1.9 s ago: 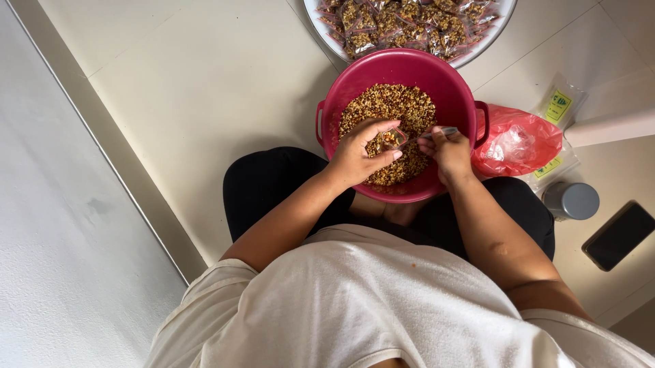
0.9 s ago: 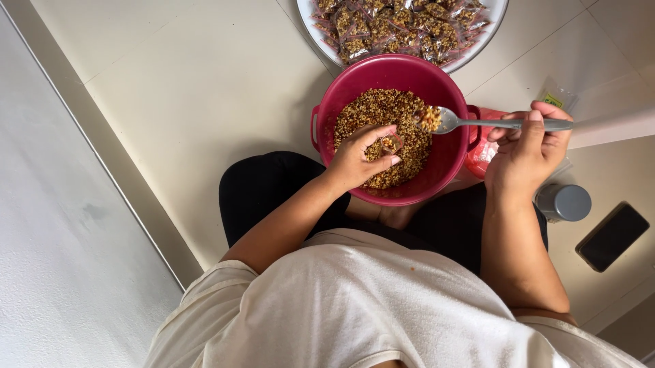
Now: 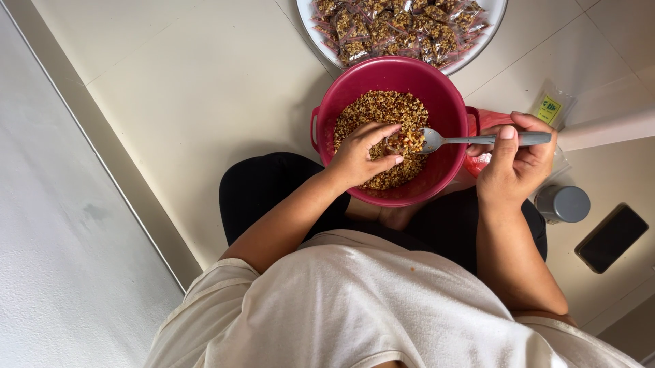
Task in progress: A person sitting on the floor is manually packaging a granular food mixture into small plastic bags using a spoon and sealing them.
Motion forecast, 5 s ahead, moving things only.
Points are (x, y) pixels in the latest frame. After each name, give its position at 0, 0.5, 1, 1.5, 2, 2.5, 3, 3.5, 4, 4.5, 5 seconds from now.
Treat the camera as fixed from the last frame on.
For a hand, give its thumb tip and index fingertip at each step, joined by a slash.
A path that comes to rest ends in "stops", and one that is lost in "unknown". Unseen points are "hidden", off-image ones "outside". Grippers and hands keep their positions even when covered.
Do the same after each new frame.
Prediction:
metal spoon: (479, 140) (478, 143) (465, 147) (438, 128) (424, 136) hidden hidden hidden hidden hidden hidden
small clear zip bag: (387, 147) (388, 147) (388, 148) (390, 144) (388, 145) (389, 150) (400, 150) (397, 151) (400, 151) stops
left hand: (399, 159)/(399, 125) (399, 160)/(399, 125) (401, 160)/(401, 127) (396, 157)/(399, 124) (393, 156)/(397, 124) (398, 160)/(400, 129) (394, 170)/(393, 156) (398, 157)/(399, 148) stops
right hand: (509, 130)/(518, 120) (503, 134)/(516, 121) (493, 140)/(513, 128) (447, 124)/(447, 121) (433, 144)/(434, 137) (400, 154)/(397, 153) (419, 149)/(415, 151) (409, 155)/(411, 152) (413, 151)/(415, 153) (411, 151)/(412, 151) (409, 152)/(408, 153)

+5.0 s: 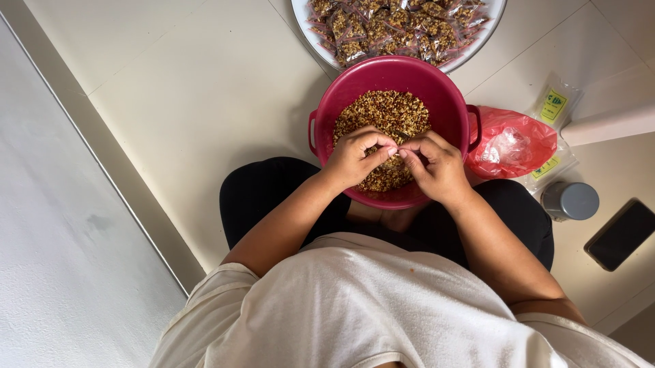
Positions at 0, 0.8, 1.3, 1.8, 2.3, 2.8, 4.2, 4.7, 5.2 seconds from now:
small clear zip bag: (396, 155) (394, 158) (396, 152) (425, 101) outside outside hidden hidden hidden
small clear zip bag: hidden hidden hidden hidden hidden hidden hidden (453, 161) (418, 169)
left hand: (391, 151)/(394, 148) (387, 151)/(385, 153) (395, 165)/(390, 157) (387, 145)/(390, 131) (393, 152)/(398, 142) (389, 151)/(396, 141) (385, 149)/(389, 138) (422, 144)/(434, 143) (403, 161)/(408, 160)
right hand: (402, 152)/(402, 153) (403, 154)/(410, 159) (398, 155)/(401, 149) (434, 97)/(436, 98) outside outside (532, 145)/(534, 143) (468, 154)/(463, 145) (423, 157)/(419, 157)

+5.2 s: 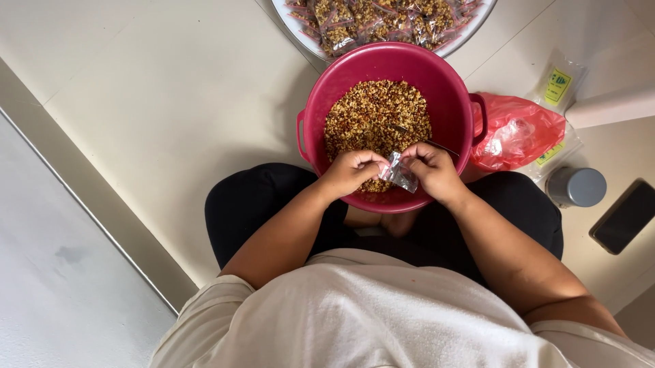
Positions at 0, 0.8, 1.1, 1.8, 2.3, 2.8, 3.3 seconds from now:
metal spoon: (423, 139) (423, 139) (423, 139) (423, 139) (415, 133) (409, 135) (409, 143)
small clear zip bag: (399, 174) (388, 163) (376, 161) (373, 165) (365, 152) stops
left hand: (383, 167)/(389, 166) (378, 167)/(379, 165) (371, 164)/(373, 164) (386, 179)/(385, 151) (380, 163)/(375, 133) stops
right hand: (403, 162)/(400, 162) (394, 161)/(393, 150) (388, 170)/(384, 166) (390, 170)/(388, 164) (430, 147)/(433, 144) (413, 140)/(413, 136) (423, 131)/(416, 138)

